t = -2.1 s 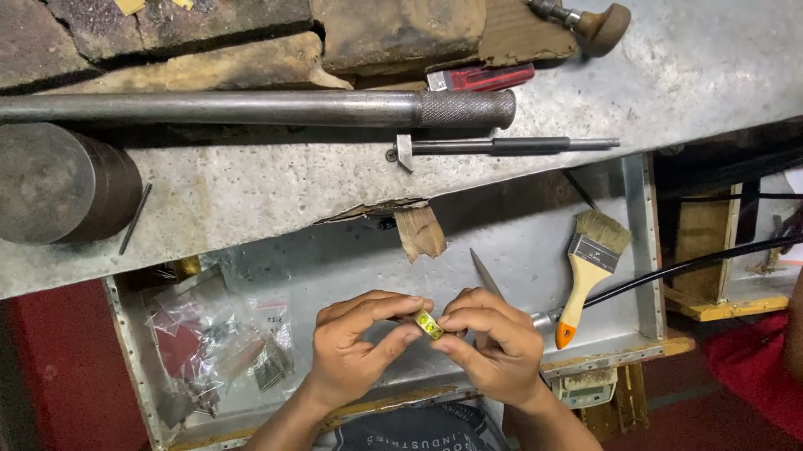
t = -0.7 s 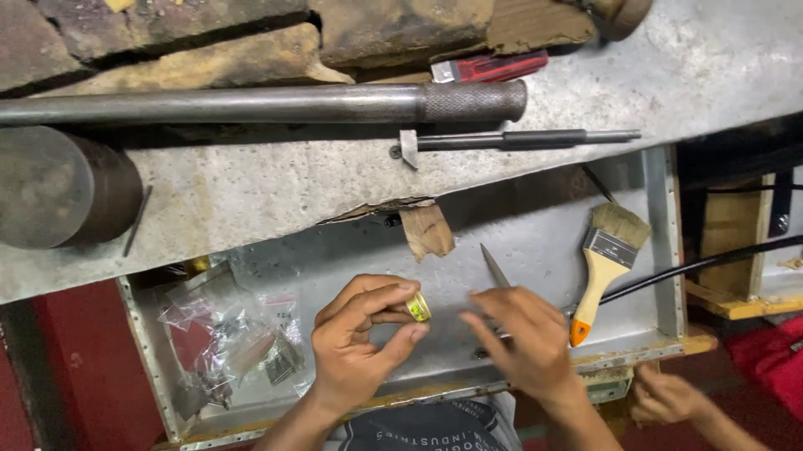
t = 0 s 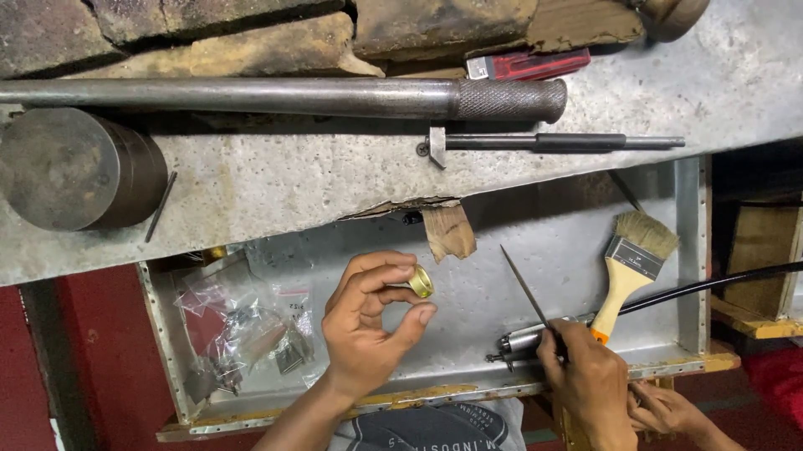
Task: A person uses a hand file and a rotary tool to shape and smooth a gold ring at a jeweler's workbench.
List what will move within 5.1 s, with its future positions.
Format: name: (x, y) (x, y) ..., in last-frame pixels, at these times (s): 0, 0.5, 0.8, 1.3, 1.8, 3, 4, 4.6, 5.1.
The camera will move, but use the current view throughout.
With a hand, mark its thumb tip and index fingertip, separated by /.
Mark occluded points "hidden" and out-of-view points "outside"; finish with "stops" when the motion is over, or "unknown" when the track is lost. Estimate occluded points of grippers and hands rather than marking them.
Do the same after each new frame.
gold ring: (420, 282) (430, 257) stops
pointed steel hand file: (540, 313) (506, 322) (495, 318) (488, 307) (490, 314) (498, 310) (486, 294) (490, 298) (499, 310)
left hand: (428, 305)/(408, 272) (436, 273)/(411, 246) (431, 276)/(410, 246) (427, 273)/(408, 248) stops
right hand: (549, 338)/(554, 326) (525, 370)/(526, 350) (512, 358)/(514, 336) (507, 341)/(508, 327) (512, 348)/(516, 335) (524, 343)/(517, 331) (520, 332)/(504, 320) (511, 333)/(511, 321) (519, 344)/(517, 331)

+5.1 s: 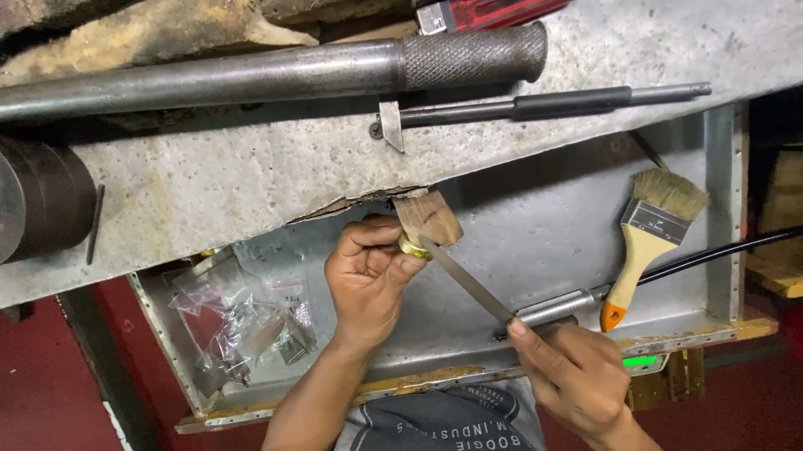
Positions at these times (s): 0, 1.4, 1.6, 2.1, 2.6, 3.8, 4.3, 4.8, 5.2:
pointed steel hand file: (492, 304) (461, 283) (487, 302) (490, 302) (468, 287) (493, 305) (475, 295) (489, 306) (487, 305)
left hand: (418, 259)/(393, 237) (408, 259)/(390, 234) (410, 257)/(394, 232) (405, 252)/(402, 231) (406, 255)/(393, 234) (405, 257)/(400, 220) (402, 253)/(397, 228) stops
right hand: (522, 333)/(517, 322) (511, 315)/(494, 304) (510, 325)/(509, 319) (513, 327)/(516, 316) (510, 318)/(498, 307) (519, 337)/(520, 325) (508, 321)/(500, 311) (508, 331)/(512, 318) (509, 327)/(509, 317)

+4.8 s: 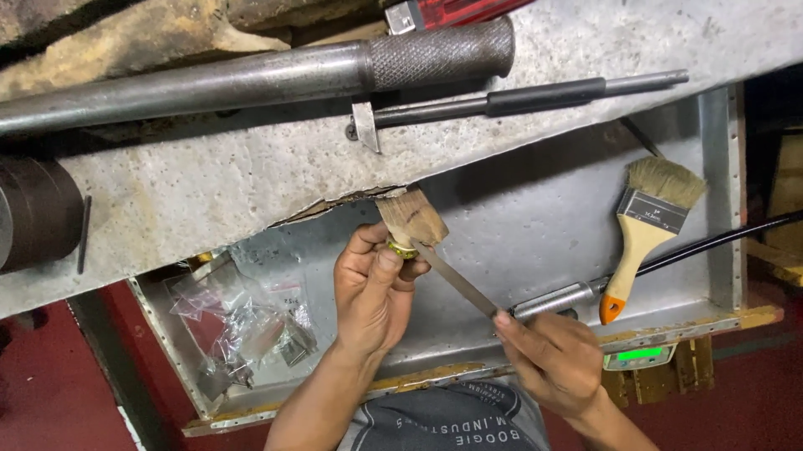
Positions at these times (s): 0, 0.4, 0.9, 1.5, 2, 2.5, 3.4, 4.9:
pointed steel hand file: (482, 303) (480, 302) (459, 289) (464, 291) (485, 307) (469, 301) (448, 287) (486, 305)
left hand: (391, 253)/(389, 230) (392, 252)/(391, 229) (389, 253)/(388, 235) (406, 259)/(381, 228) (421, 266)/(384, 246) (419, 264)/(386, 256) (407, 265)/(379, 250) (409, 263)/(387, 242)
right hand: (502, 327)/(504, 315) (503, 323)/(501, 313) (492, 311)/(483, 304) (497, 316)/(490, 306) (507, 333)/(509, 319) (506, 327)/(493, 317) (493, 318)/(477, 307) (511, 328)/(510, 322)

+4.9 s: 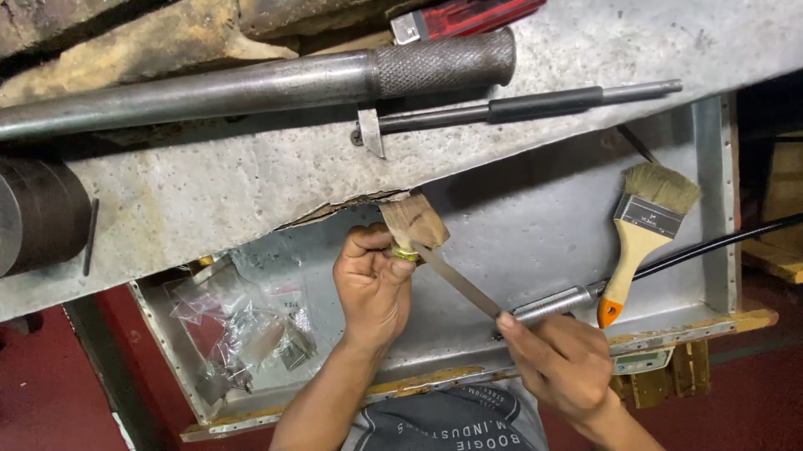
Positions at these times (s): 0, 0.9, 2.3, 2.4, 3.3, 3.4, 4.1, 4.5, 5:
gold ring: (404, 253) (397, 251) (403, 252) (400, 253) (390, 335) (391, 341) (415, 276) (405, 276) (359, 300)
pointed steel hand file: (483, 302) (464, 290) (469, 299) (447, 286) (542, 323) stops
paintbrush with orange-tipped handle: (642, 237) (642, 237) (642, 237) (642, 237) (642, 237) (634, 242) (533, 300) (545, 321) (521, 348)
left hand: (408, 261)/(386, 241) (393, 256)/(399, 237) (410, 264)/(385, 244) (407, 264)/(382, 247) (384, 352)/(372, 323) (387, 361)/(368, 334) (400, 300)/(429, 276) (391, 309)/(428, 263) (349, 313)/(388, 304)
right hand: (508, 326)/(507, 318) (502, 311)/(486, 305) (501, 324)/(495, 315) (495, 315)/(479, 309) (658, 293)/(628, 238) (654, 278)/(612, 229) (501, 301)/(524, 288) (491, 318)/(493, 306) (500, 369)/(478, 354)

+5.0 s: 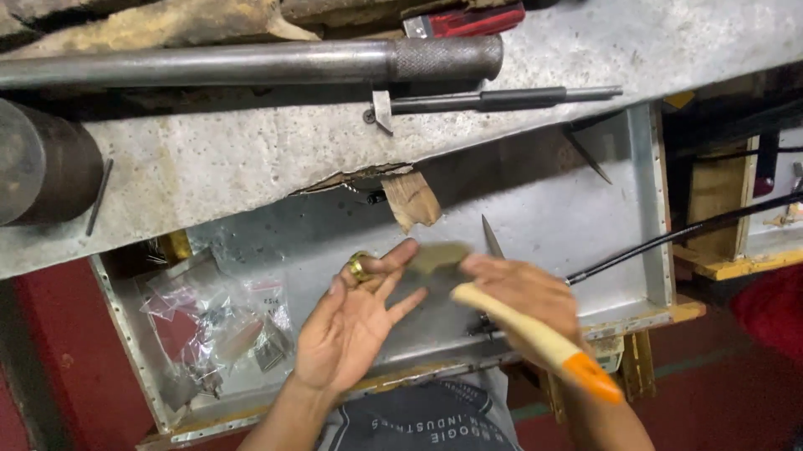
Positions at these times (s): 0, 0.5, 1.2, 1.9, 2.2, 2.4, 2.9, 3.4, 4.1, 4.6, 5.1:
gold ring: (360, 266) (458, 387) (385, 270) (422, 322) (442, 339) (440, 339) (437, 340) (431, 340) (434, 344) stops
paintbrush with orange-tipped handle: (502, 313) (513, 305) (467, 359) (568, 256) stops
left hand: (350, 278)/(387, 270) (466, 396)/(453, 391) (388, 314)/(414, 265) (414, 330)/(424, 312) (426, 346)/(436, 319) (432, 349)/(420, 330) (423, 343)/(433, 341) (430, 355)/(394, 340) (433, 359)/(397, 351) (425, 349)/(423, 341) (424, 355)/(424, 344)
right hand: (483, 333)/(463, 322) (491, 322)/(483, 298) (464, 351)/(454, 312) (549, 280)/(542, 262) (450, 347)/(451, 319) (444, 353)/(449, 324) (441, 357)/(445, 326) (437, 356)/(447, 335) (435, 357)/(447, 347) (434, 367)/(457, 355) (435, 361)/(450, 355)

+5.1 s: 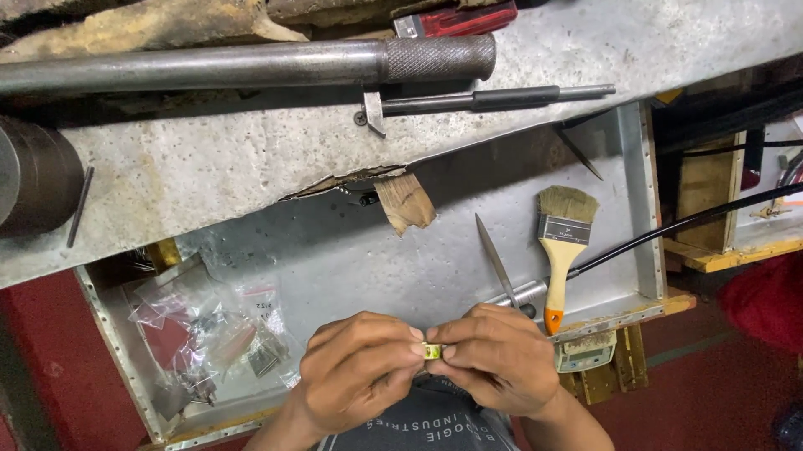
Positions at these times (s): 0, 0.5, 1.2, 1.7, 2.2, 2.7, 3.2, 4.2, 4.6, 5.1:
left hand: (417, 361)/(417, 350) (428, 366)/(393, 369) (422, 363)/(393, 383) (419, 367)/(389, 379) (420, 372)/(414, 351) (425, 371)/(392, 330) (430, 379)/(393, 333) (424, 357)/(413, 343) (432, 345)/(418, 328) (419, 355)/(415, 334)
right hand: (428, 366)/(443, 359) (427, 361)/(439, 355) (426, 367)/(432, 356) (425, 359)/(441, 351) (431, 351)/(436, 336) (430, 365)/(437, 340) (433, 368)/(438, 345) (435, 355)/(431, 331) (444, 339)/(434, 337) (436, 358)/(450, 347)

